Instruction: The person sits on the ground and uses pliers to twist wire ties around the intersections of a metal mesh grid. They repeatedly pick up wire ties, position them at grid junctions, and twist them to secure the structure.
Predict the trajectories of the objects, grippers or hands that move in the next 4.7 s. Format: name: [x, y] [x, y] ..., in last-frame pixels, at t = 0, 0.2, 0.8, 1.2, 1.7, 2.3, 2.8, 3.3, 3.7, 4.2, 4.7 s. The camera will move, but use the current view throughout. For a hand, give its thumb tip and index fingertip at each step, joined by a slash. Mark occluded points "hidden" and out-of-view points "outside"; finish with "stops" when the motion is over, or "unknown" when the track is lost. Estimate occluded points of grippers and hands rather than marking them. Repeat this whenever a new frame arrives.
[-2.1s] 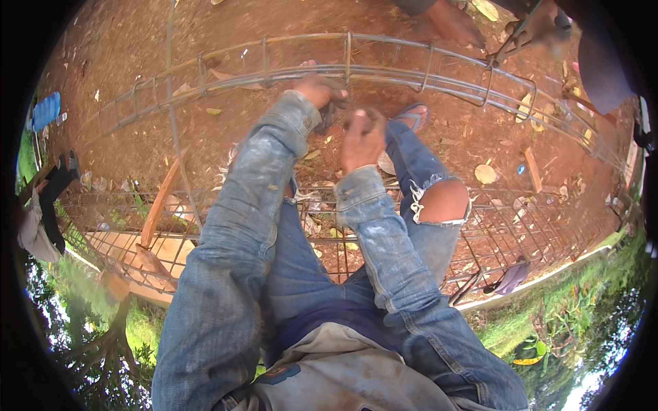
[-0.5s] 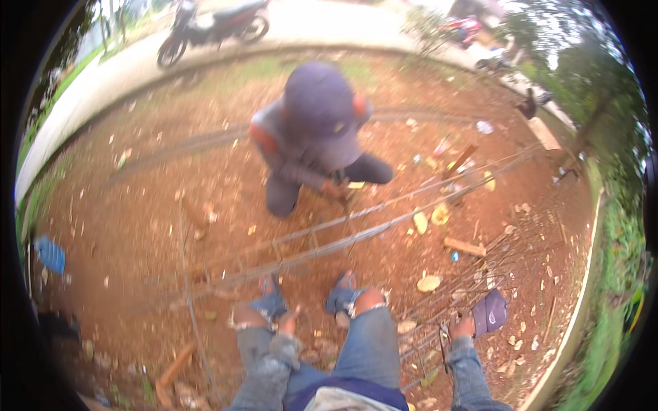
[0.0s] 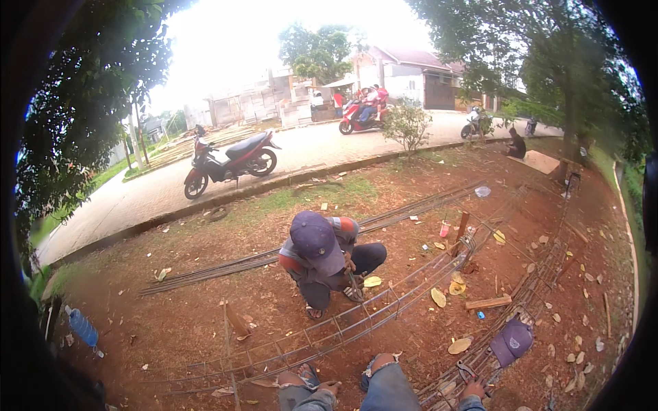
metal pliers with dark handles and orange bands: [467, 375] [465, 371] [389, 367] [331, 356] [327, 360] [322, 352] [323, 361] [324, 360] [325, 360] [323, 361] [335, 360]
left hand: [340, 382]/[340, 384] [338, 382]/[338, 382] [359, 367]/[356, 366] [332, 361]/[344, 361] [325, 361]/[336, 371] [327, 350]/[338, 359] [330, 358]/[339, 363] [340, 360]/[343, 365] [341, 361]/[345, 364] [334, 360]/[340, 365] [344, 361]/[347, 365]
right hand: [462, 391]/[474, 380] [455, 376]/[464, 366] [399, 362]/[399, 354] [351, 369]/[354, 368] [335, 372]/[339, 374] [337, 363]/[342, 365] [336, 381]/[344, 381] [336, 390]/[351, 368] [339, 389]/[351, 369] [338, 380]/[333, 384] [355, 379]/[359, 374]

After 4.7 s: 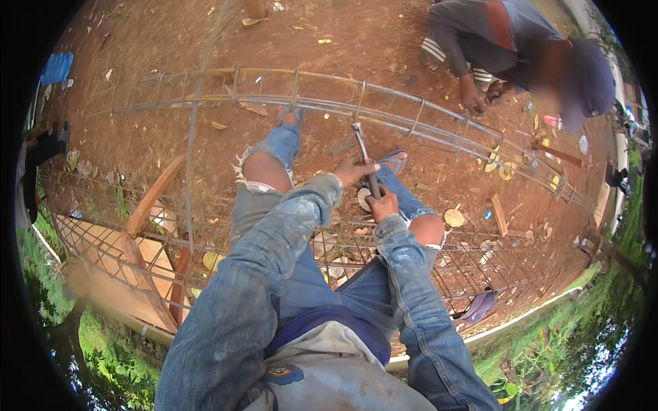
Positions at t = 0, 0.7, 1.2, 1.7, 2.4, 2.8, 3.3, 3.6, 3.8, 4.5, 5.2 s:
metal pliers with dark handles and orange bands: [366, 159] [382, 145] [370, 156] [352, 161] [351, 160] [349, 156] [347, 158] [349, 155] [347, 158] [345, 162] [382, 217]
left hand: [376, 167]/[371, 166] [377, 209]/[367, 206] [390, 177]/[388, 184] [368, 162]/[364, 169] [362, 166]/[359, 170] [363, 167]/[355, 172] [360, 169]/[356, 172] [359, 164]/[359, 168] [359, 161]/[355, 168] [363, 149]/[362, 162] [364, 231]/[361, 202]
right hand: [366, 197]/[373, 188] [411, 175]/[410, 151] [381, 200]/[400, 176] [344, 206]/[348, 200] [346, 204]/[325, 204] [333, 199]/[346, 195] [322, 208]/[328, 202] [340, 200]/[324, 195] [328, 201]/[321, 200] [333, 200]/[332, 194] [354, 245]/[375, 219]

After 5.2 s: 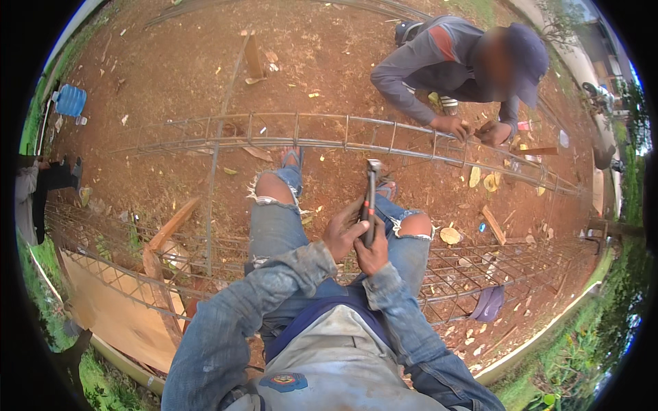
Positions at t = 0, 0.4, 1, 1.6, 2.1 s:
metal pliers with dark handles and orange bands: [370, 198] [395, 312] [445, 367] [466, 307] [472, 327]
left hand: [360, 218]/[355, 200] [360, 272]/[366, 238] [384, 277]/[380, 278] [367, 260]/[371, 256] [389, 280]/[389, 278]
right hand: [356, 241]/[370, 217] [374, 345]/[362, 334] [386, 383]/[373, 374] [448, 319]/[465, 314] [420, 304]/[431, 294]

